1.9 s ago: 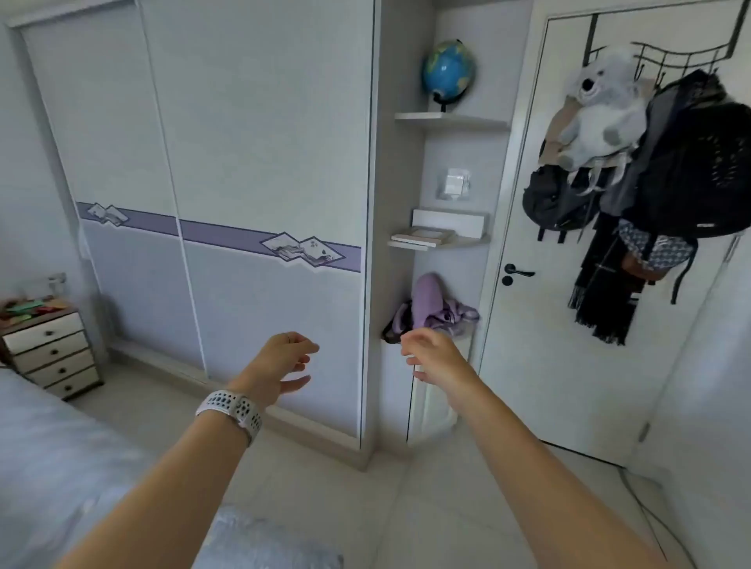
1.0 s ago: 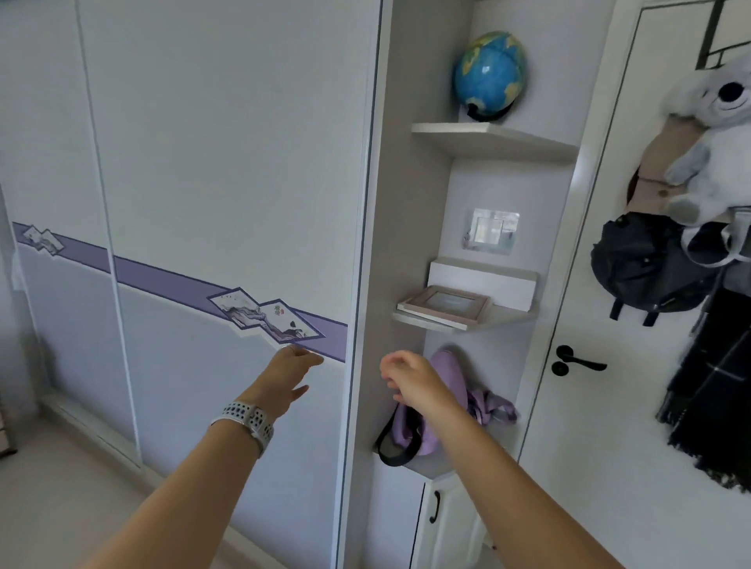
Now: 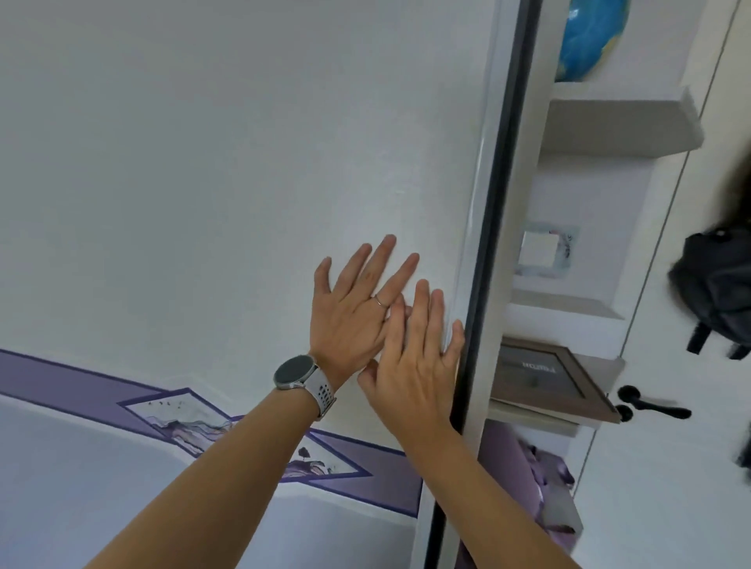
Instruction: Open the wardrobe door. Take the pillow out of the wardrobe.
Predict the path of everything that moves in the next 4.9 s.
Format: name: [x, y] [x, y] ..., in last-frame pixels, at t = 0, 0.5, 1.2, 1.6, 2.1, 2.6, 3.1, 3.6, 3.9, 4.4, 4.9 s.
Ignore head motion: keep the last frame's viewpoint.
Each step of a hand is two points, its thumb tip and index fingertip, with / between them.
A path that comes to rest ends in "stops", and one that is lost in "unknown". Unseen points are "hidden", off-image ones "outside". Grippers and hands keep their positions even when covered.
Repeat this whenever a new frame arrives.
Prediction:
white sliding wardrobe door with purple stripe: [235, 282] [167, 283] [29, 268] outside outside outside outside outside [86, 442] stops
left hand: [407, 297]/[406, 252] [333, 284]/[328, 246] [152, 259]/[158, 224] [71, 249]/[78, 217] [29, 245]/[33, 212] [55, 253]/[51, 215] [90, 257]/[86, 218] [82, 259]/[81, 223] [168, 337]/[169, 305] [278, 415]/[276, 396] [290, 439]/[282, 421]
right hand: [377, 352]/[407, 297] [310, 346]/[324, 287] [143, 314]/[151, 262] [63, 295]/[69, 250] [28, 278]/[22, 236] [46, 288]/[40, 241] [85, 298]/[78, 249] [85, 304]/[81, 262] [186, 338]/[201, 294] [320, 447]/[345, 398] [338, 494]/[388, 463]

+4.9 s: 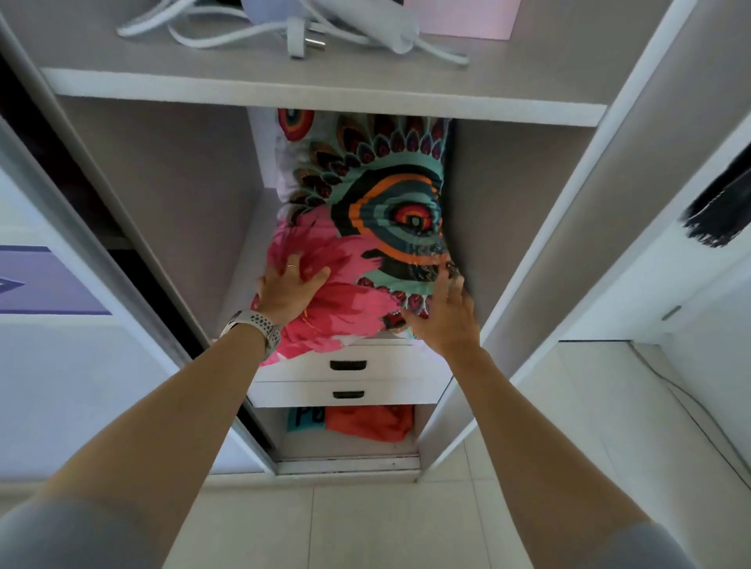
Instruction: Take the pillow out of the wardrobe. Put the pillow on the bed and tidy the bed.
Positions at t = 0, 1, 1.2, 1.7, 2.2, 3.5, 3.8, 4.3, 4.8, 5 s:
left hand: [328, 269]/[300, 251] [322, 285]/[281, 291] [312, 286]/[273, 285] [291, 266]/[241, 268] [261, 254]/[197, 267] unknown
right hand: [402, 309]/[444, 268] [417, 290]/[426, 303] [413, 294]/[423, 297] [439, 278]/[437, 273] [475, 247]/[462, 240] outside/[716, 122] outside unknown

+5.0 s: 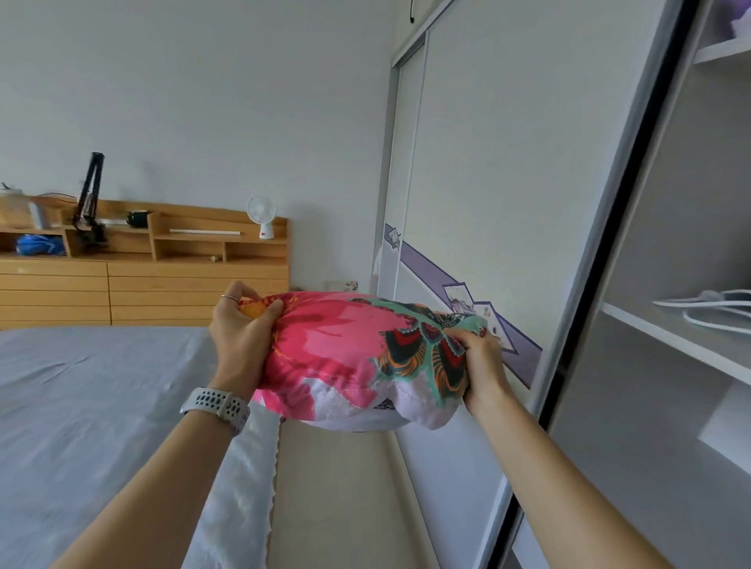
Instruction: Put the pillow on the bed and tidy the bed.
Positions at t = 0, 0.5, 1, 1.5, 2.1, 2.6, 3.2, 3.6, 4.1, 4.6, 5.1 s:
left hand: [284, 298]/[265, 301] [263, 286]/[249, 289] [252, 282]/[245, 285] [207, 263]/[201, 266] [160, 257]/[157, 259] [136, 254]/[138, 254] [127, 298]/[116, 306] [162, 333]/[142, 344] [140, 324]/[137, 344] [136, 330]/[125, 340] [123, 305]/[109, 304]
right hand: [440, 337]/[432, 323] [378, 306]/[373, 297] [338, 284]/[334, 277] [279, 266]/[277, 265] [218, 250]/[216, 246] [175, 244]/[170, 242] [159, 281]/[156, 280] [185, 307]/[186, 307] [160, 311]/[166, 308] [156, 311]/[154, 309] [137, 319]/[130, 315]

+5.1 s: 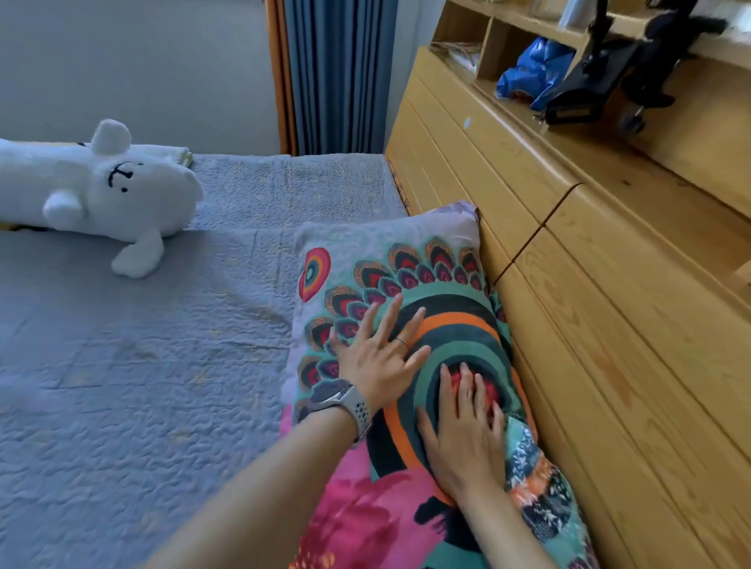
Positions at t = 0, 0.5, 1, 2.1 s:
left hand: [431, 345]/[424, 305] [321, 325]/[305, 318] [398, 444]/[380, 403] [394, 386]/[382, 342]
right hand: [421, 407]/[446, 367] [436, 419]/[467, 376] [395, 339]/[412, 302] [430, 422]/[461, 372]

